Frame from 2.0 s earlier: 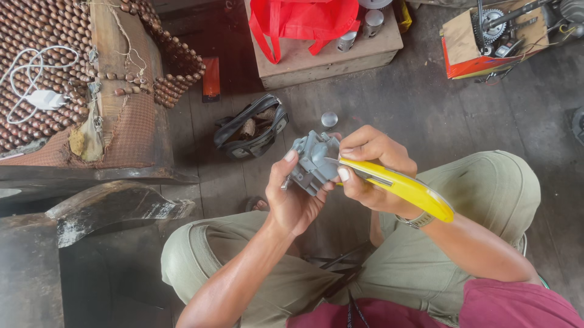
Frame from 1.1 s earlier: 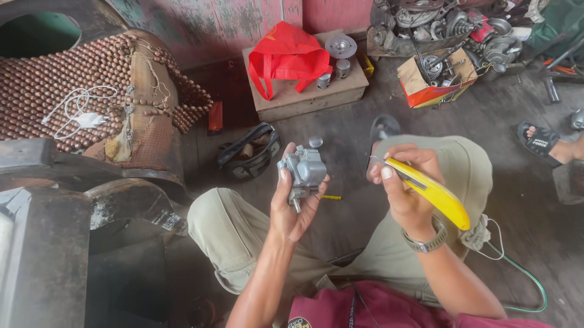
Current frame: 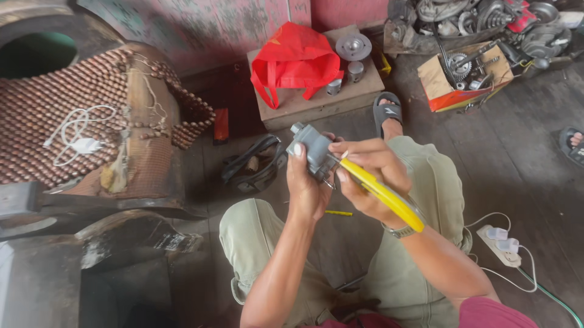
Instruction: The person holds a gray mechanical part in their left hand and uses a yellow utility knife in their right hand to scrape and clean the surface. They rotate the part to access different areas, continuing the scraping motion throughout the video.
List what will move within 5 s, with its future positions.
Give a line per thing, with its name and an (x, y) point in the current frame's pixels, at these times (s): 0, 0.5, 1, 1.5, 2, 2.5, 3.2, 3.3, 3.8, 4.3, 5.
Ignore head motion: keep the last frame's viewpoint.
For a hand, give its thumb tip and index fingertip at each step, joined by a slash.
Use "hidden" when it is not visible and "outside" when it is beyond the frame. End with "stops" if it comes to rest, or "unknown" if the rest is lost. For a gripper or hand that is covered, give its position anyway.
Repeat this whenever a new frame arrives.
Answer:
yellow utility knife: (381, 192) (374, 204) (368, 206) (370, 206) (371, 208) (371, 207) (373, 206) (374, 206) (371, 211) (378, 208) (378, 207)
right hand: (336, 173)/(347, 158) (331, 180)/(345, 170) (329, 180)/(342, 173) (330, 181)/(342, 173) (330, 183)/(341, 174) (332, 181)/(343, 173) (333, 181)/(343, 174) (334, 179)/(344, 172) (334, 182)/(340, 177) (337, 181)/(345, 174) (334, 182)/(344, 173)

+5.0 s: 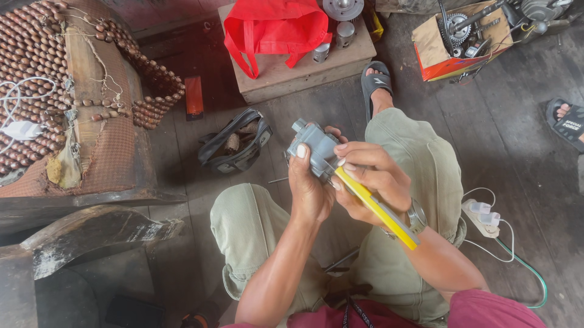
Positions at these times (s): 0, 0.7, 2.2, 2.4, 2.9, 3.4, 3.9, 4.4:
gray metal carburetor part: (315, 147) (316, 148) (315, 150) (315, 150) (314, 151) (304, 155) stops
yellow utility knife: (375, 206) (377, 207) (380, 211) (378, 212) (377, 214) (366, 220) (367, 218) (369, 215)
left hand: (304, 146)/(317, 131) (306, 149)/(315, 131) (306, 153)/(313, 128) (305, 154)/(313, 129) (303, 155)/(312, 131) (292, 155)/(305, 132) (295, 157)/(307, 136) (296, 153)/(308, 135)
right hand: (329, 179)/(341, 170) (330, 182)/(342, 171) (330, 185)/(343, 174) (329, 188)/(343, 175) (328, 187)/(340, 177) (321, 187)/(330, 180) stops

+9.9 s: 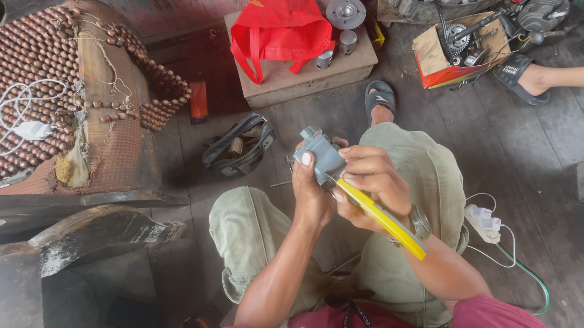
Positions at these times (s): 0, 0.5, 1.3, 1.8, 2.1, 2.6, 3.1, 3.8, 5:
yellow utility knife: (381, 216) (381, 215) (382, 214) (384, 216) (386, 219) (383, 215) (386, 207) (391, 208) (388, 216)
left hand: (309, 155)/(323, 138) (308, 155)/(322, 138) (308, 154)/(325, 139) (307, 152)/(326, 137) (307, 152)/(325, 137) (309, 153)/(325, 137) (308, 154)/(324, 138) (295, 156)/(317, 135) (287, 156)/(309, 134)
right hand: (332, 192)/(345, 182) (334, 189)/(345, 179) (334, 188)/(345, 178) (333, 191)/(345, 181) (333, 193)/(346, 183) (332, 190)/(343, 180) (342, 176)/(350, 169) (347, 175)/(357, 171) (334, 190)/(344, 181)

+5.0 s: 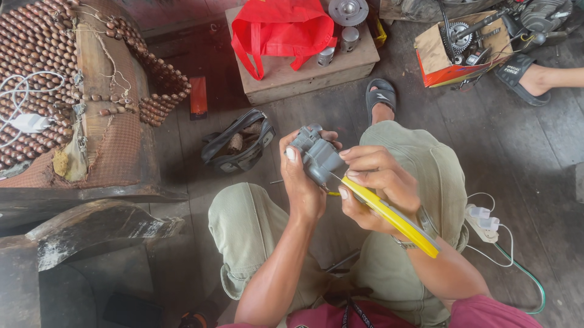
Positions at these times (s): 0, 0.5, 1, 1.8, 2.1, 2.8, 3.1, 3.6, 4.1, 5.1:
yellow utility knife: (389, 214) (389, 213) (390, 212) (395, 199) (395, 217) (385, 212) (381, 213) (381, 213) (381, 213) (394, 201)
left hand: (288, 153)/(310, 130) (290, 153)/(310, 132) (295, 153)/(309, 132) (297, 150)/(307, 130) (296, 149)/(310, 131) (284, 143)/(315, 129) (283, 142)/(317, 130) (284, 142)/(318, 130) (284, 141)/(320, 133) (287, 142)/(322, 136)
right hand: (335, 187)/(345, 178) (336, 187)/(346, 178) (339, 183)/(348, 174) (353, 168)/(361, 159) (350, 195)/(362, 183) (335, 186)/(347, 176) (330, 186)/(342, 178) (331, 186)/(341, 176) (331, 184)/(341, 176) (345, 178)/(351, 170)

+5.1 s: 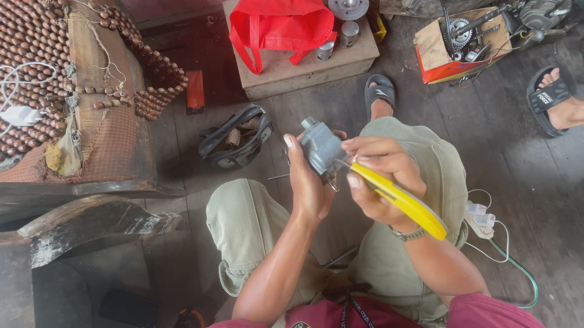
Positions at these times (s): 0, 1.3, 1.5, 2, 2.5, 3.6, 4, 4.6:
gray metal carburetor part: (321, 147) (326, 139) (328, 139) stops
yellow utility knife: (398, 197) (402, 190) (395, 191) (397, 190) (405, 185) (409, 160) (412, 154) (407, 153)
left hand: (288, 136)/(323, 131) (316, 145)/(305, 111) (317, 145)/(307, 111) (326, 149)/(313, 111) (326, 147)/(314, 109) (326, 146)/(312, 111) (327, 146)/(313, 114) (324, 144)/(315, 119)
right hand: (348, 173)/(354, 165) (354, 164)/(366, 147) (349, 163)/(361, 144) (354, 161)/(363, 142) (358, 159)/(368, 141) (359, 147)/(363, 140) stops

